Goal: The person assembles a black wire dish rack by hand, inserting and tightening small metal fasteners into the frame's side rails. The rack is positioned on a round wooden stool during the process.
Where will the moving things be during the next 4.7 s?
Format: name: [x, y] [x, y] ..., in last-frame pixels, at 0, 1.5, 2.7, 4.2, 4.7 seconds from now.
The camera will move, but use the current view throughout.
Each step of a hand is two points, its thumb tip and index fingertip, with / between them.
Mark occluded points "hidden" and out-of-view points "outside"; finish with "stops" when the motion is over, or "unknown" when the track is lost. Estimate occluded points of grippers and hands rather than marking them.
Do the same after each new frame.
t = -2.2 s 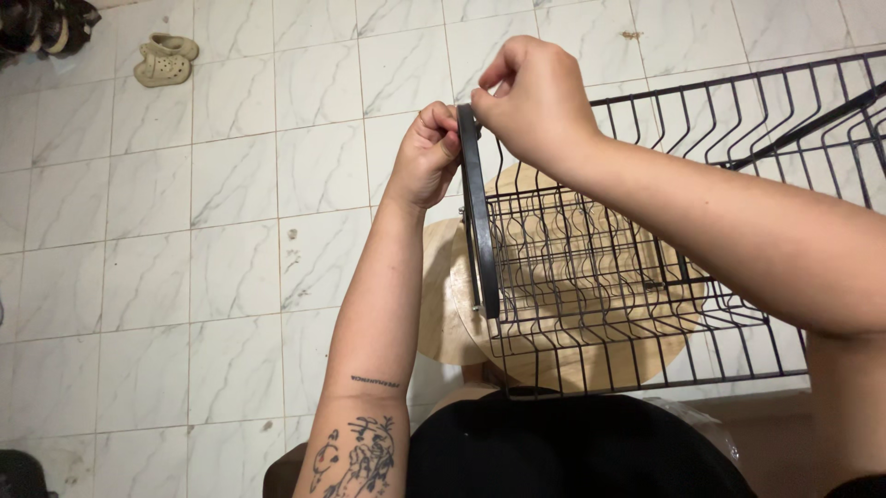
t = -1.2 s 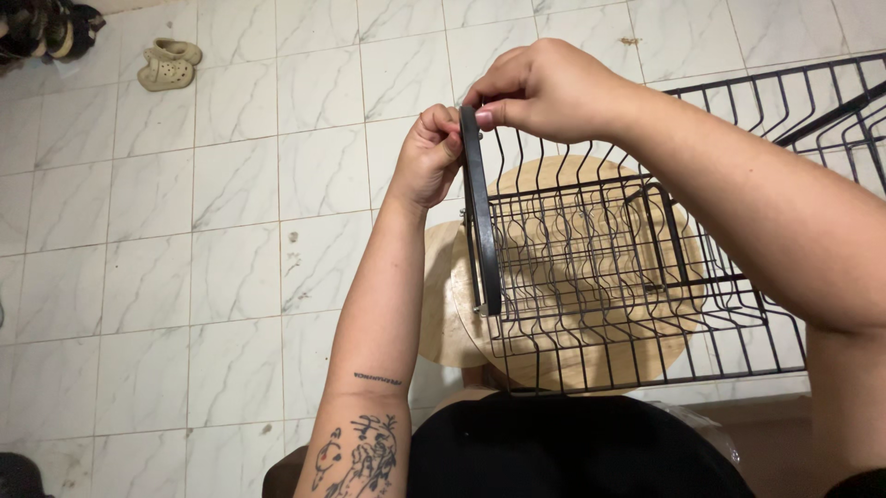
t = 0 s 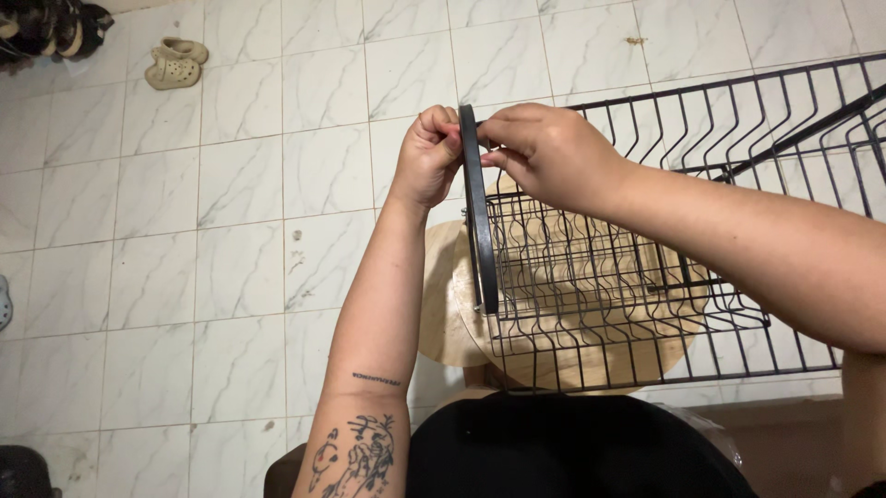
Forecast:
small metal wrench: [483, 141] hidden [503, 110] [478, 102] [482, 105]
left hand: [456, 132]/[448, 137] [460, 134]/[449, 138] [458, 145]/[454, 142] [463, 152]/[459, 144] [463, 152]/[460, 143]
right hand: [484, 162]/[475, 139] [500, 189]/[487, 177] [500, 96]/[499, 80] [482, 116]/[469, 82] [485, 118]/[474, 85]

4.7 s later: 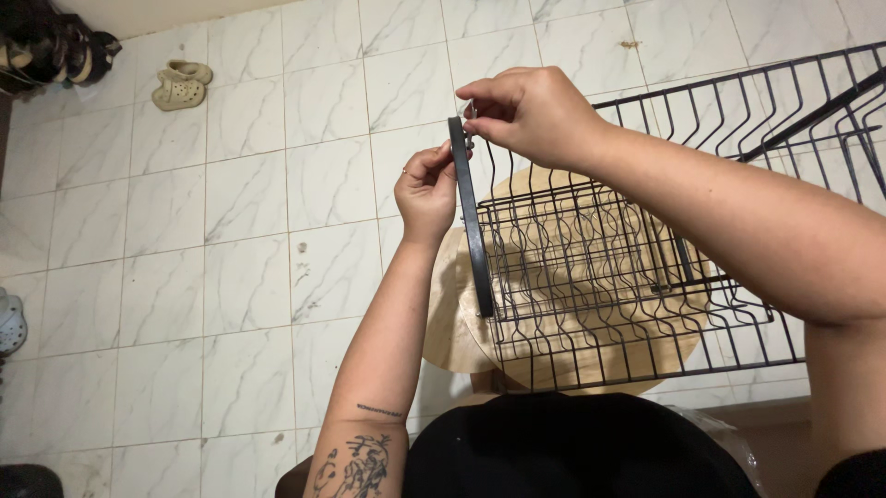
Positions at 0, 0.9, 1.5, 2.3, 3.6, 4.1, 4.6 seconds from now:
black wire dish rack: [647, 238] [646, 240] [643, 250] [646, 262] [647, 234] stops
small metal wrench: [469, 113] [466, 125] [474, 143] hidden [477, 129] [473, 130] [469, 129]
right hand: [473, 126]/[461, 94] [470, 139]/[456, 107] [471, 154]/[466, 130] [487, 194]/[479, 181] [478, 108]/[487, 113] [472, 106]/[481, 109] [467, 109]/[474, 108]

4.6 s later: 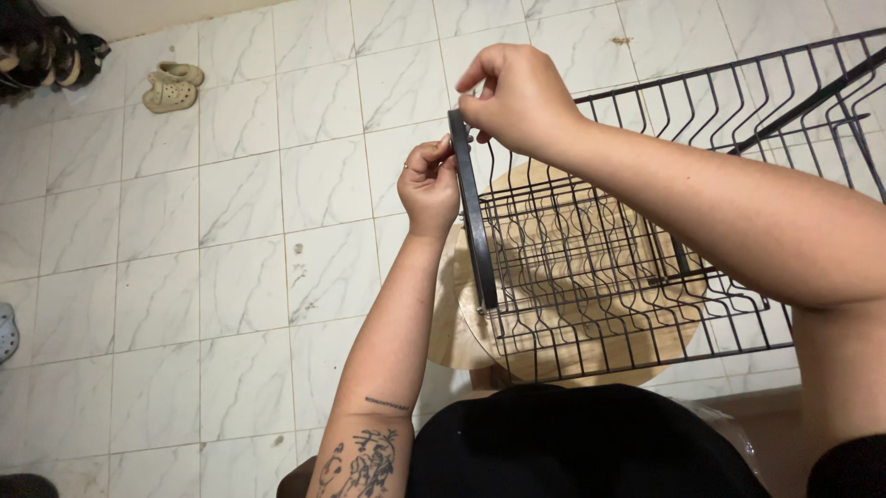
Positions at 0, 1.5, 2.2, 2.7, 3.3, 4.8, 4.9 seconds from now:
black wire dish rack: [647, 228] [646, 226] [641, 261] [643, 261] [644, 255] [644, 226] [643, 226]
left hand: [452, 155]/[450, 148] [452, 157]/[449, 152] [454, 154]/[450, 152] [453, 155]/[449, 151] [441, 137]/[453, 133] [442, 127]/[476, 119] [441, 128]/[474, 122]
right hand: [465, 102]/[472, 101] [468, 122]/[446, 88] [474, 164]/[467, 144] [490, 182]/[477, 167] [487, 175]/[475, 165] [470, 128]/[460, 98] [470, 128]/[458, 100]

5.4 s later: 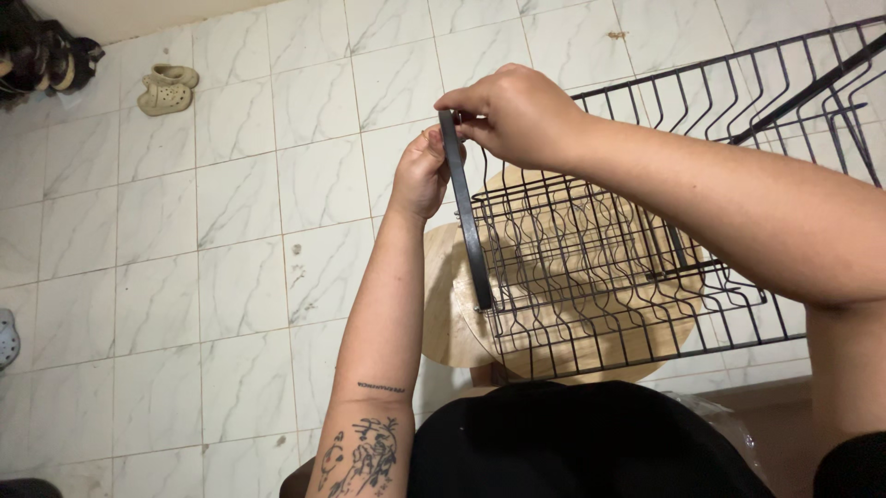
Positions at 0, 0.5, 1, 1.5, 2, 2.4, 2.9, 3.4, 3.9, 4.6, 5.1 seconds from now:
black wire dish rack: [640, 224] [639, 227] [636, 247] [635, 254] [636, 251] [636, 246] [637, 242] [636, 245] [641, 254] [640, 261] [644, 269]
small metal wrench: [458, 116] [460, 120] hidden hidden hidden hidden hidden hidden [467, 151] [462, 151] hidden
right hand: [457, 133]/[440, 108] [460, 135]/[446, 108] [467, 147]/[460, 128] [484, 175]/[465, 156] [480, 180]/[472, 170] [479, 184]/[473, 174] [481, 196]/[475, 177] [483, 186]/[479, 181] [476, 174]/[474, 169] [477, 192]/[473, 174] [482, 196]/[476, 181]

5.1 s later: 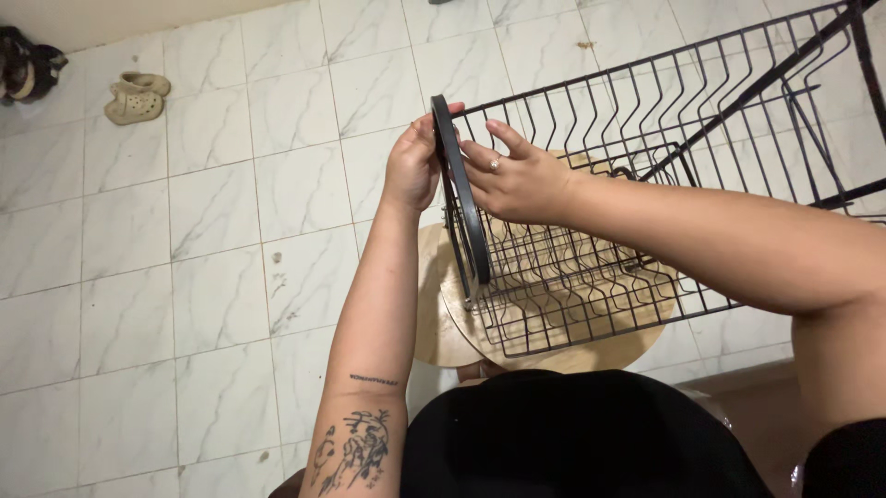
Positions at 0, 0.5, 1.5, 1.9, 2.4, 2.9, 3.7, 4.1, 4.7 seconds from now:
black wire dish rack: [630, 246] [634, 196] [622, 224] [614, 213] [610, 213] [607, 207] [601, 202] stops
small metal wrench: hidden hidden hidden [462, 89] [482, 84] [455, 74] [457, 88] [453, 91] [455, 97]
left hand: [423, 117]/[456, 109] [429, 118]/[462, 110] [423, 120]/[455, 113] [424, 120]/[456, 114] [422, 122]/[453, 114] [421, 123]/[449, 120] stops
right hand: [475, 179]/[468, 165] [473, 178]/[467, 174] [483, 102]/[482, 100] [466, 83]/[455, 64] [468, 93]/[466, 86] [453, 83]/[441, 65] [452, 100]/[434, 73] [455, 105]/[436, 75] [455, 107]/[443, 81]

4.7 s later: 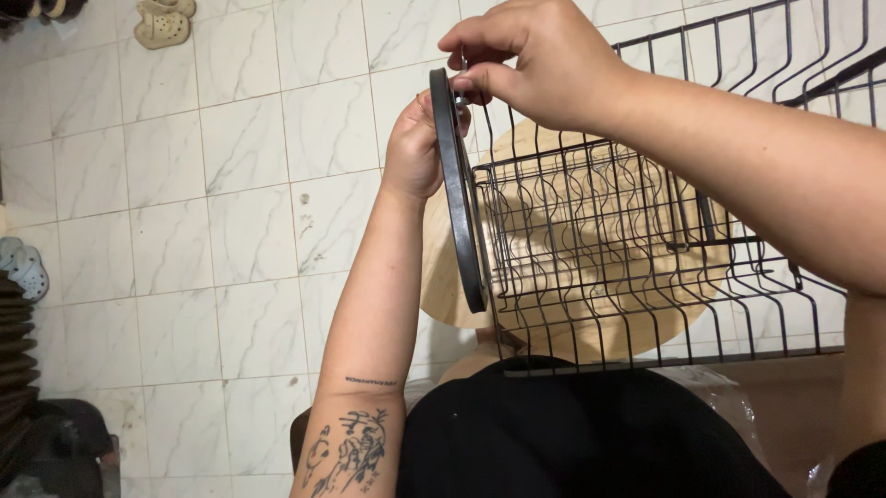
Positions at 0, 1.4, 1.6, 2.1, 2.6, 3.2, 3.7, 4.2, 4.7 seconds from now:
black wire dish rack: [640, 202] [663, 209] [667, 210] [663, 238] [663, 239] [663, 238] [664, 240] [661, 248] [663, 228]
small metal wrench: [462, 66] [454, 81] [458, 84] hidden hidden hidden hidden [466, 122] [475, 106]
right hand: [462, 80]/[448, 45] [457, 100]/[440, 63] [462, 102]/[444, 65] [484, 148]/[461, 131] [476, 168]/[464, 142] [484, 159]/[477, 155] [479, 156]/[482, 157] [477, 167]/[477, 148] [489, 172]/[491, 158]

